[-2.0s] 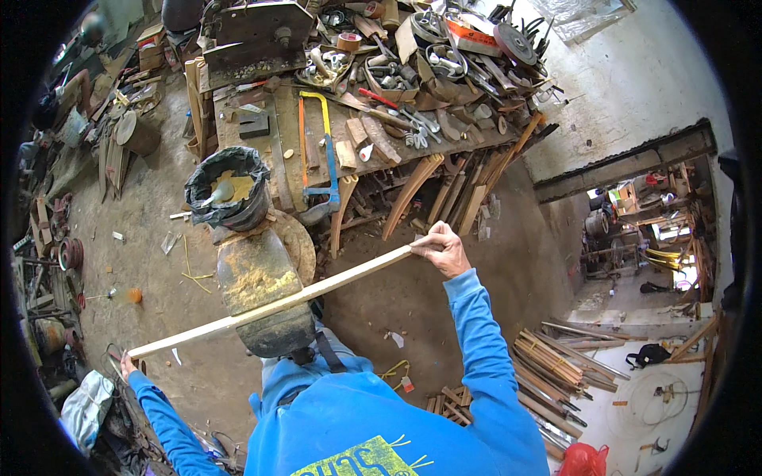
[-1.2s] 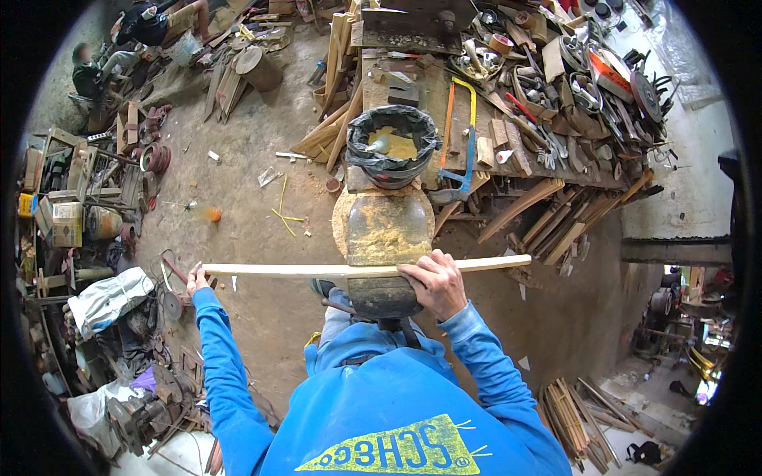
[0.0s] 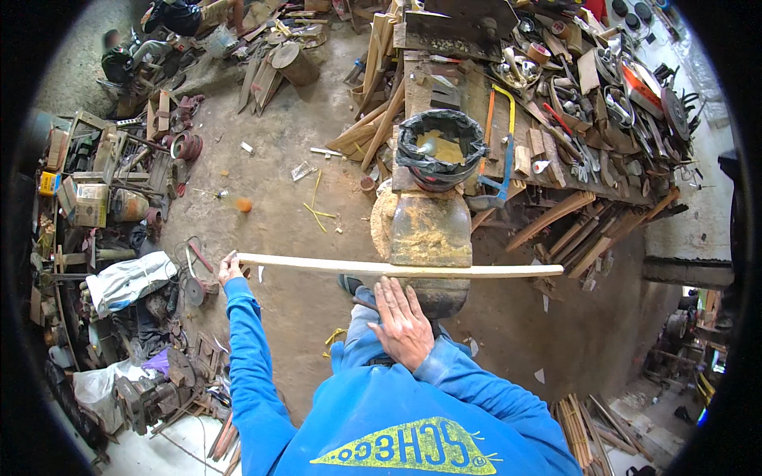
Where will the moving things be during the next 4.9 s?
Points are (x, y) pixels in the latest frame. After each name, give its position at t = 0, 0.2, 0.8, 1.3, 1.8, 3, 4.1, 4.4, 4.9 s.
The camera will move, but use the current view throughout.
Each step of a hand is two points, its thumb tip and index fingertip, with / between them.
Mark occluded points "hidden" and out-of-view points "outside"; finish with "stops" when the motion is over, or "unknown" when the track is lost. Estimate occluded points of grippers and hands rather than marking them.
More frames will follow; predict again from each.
small white glue bottle: (426, 148) (426, 148) (426, 148) (426, 148) (426, 148) (494, 227) (413, 307) (416, 308) (419, 309)
left hand: (233, 255)/(232, 251) (233, 254)/(233, 250) (225, 253)/(225, 247) (217, 250)/(217, 244) (357, 165)/(357, 145) (477, 214)/(469, 210) (317, 293)/(306, 256) (321, 295)/(306, 256) (324, 296)/(307, 255)
right hand: (372, 323)/(379, 287) (370, 322)/(383, 281) (434, 309)/(467, 275) (524, 290)/(552, 270) (574, 269)/(579, 262) (501, 280)/(534, 245) (406, 313)/(421, 303) (409, 311)/(423, 302) (413, 307)/(426, 301)

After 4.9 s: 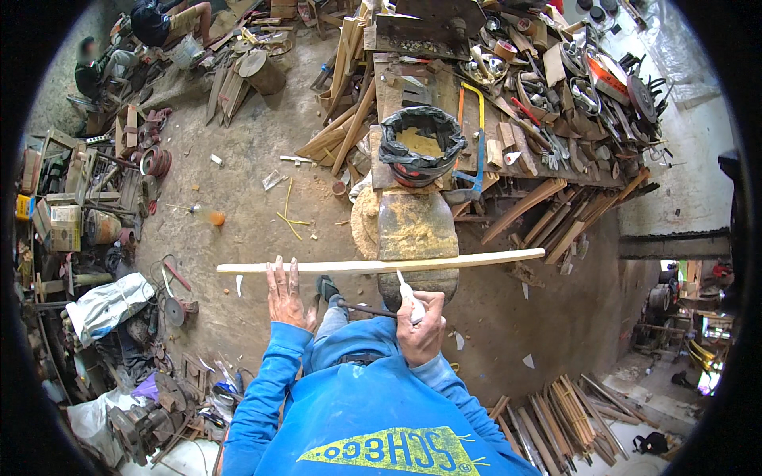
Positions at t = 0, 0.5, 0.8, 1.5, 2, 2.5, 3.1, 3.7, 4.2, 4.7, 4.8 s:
long pale wooden strip: (382, 267) (382, 267) (382, 267) (382, 267) (382, 267) (382, 267) (382, 267) (382, 267) (387, 269) (390, 257) (403, 255)
small white glue bottle: (412, 302) (426, 300) (449, 298) (488, 291) (512, 287) (536, 281) (540, 229) (425, 139) stops
dark metal vise handle: (367, 311) (367, 311) (367, 311) (367, 311) (367, 311) (367, 311) (367, 311) (367, 311) (371, 311) (387, 311) hidden
left hand: (313, 301)/(293, 260) (314, 300)/(292, 260) (313, 300)/(291, 259) (310, 299)/(289, 260) (308, 299)/(287, 260) (306, 299)/(287, 260) (255, 302)/(244, 267) (253, 289)/(245, 264) (326, 277)/(335, 261) (275, 277)/(279, 259) (282, 275)/(287, 258)
right hand: (406, 301)/(419, 293) (422, 298)/(435, 292) (446, 295)/(458, 291) (490, 290)/(498, 288) (513, 284)/(521, 283) (537, 278)/(544, 278) (530, 230)/(539, 219) (494, 161)/(504, 150) (408, 325)/(396, 323) (392, 297)/(386, 290) (447, 305)/(443, 295)

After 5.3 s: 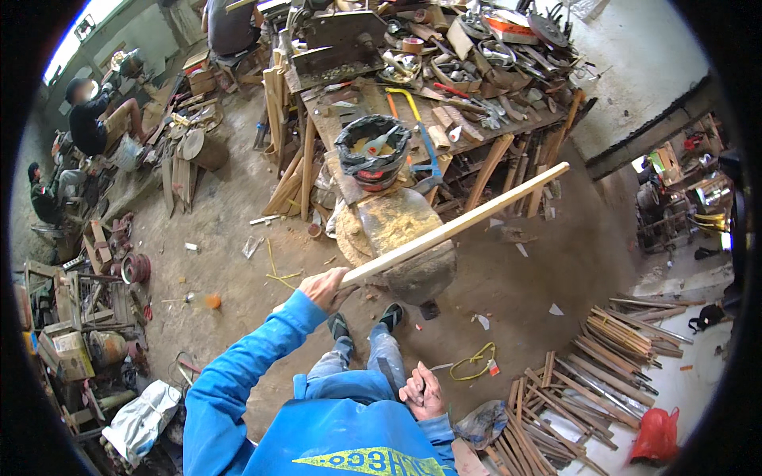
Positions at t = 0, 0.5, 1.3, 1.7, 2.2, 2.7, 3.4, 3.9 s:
long pale wooden strip: (429, 240) (427, 241) (441, 233) (435, 236) (434, 240) (431, 244) (407, 257) (407, 257)
dark metal vise handle: hidden hidden (376, 342) (488, 291) (388, 320) (397, 313) (392, 309) (392, 309)
left hand: (345, 292)/(343, 275) (350, 291)/(354, 271) (363, 282)/(369, 267) (356, 286)/(362, 270) (354, 289)/(359, 270) (338, 297)/(338, 282) (288, 330)/(286, 323) (289, 330)/(274, 322)
right hand: (426, 364)/(425, 386) (420, 346)/(418, 353) (385, 333)/(385, 328) (507, 277)/(500, 266) (394, 320)/(382, 316) (434, 312)/(437, 311) (373, 162)/(367, 154) (383, 153)/(383, 149)

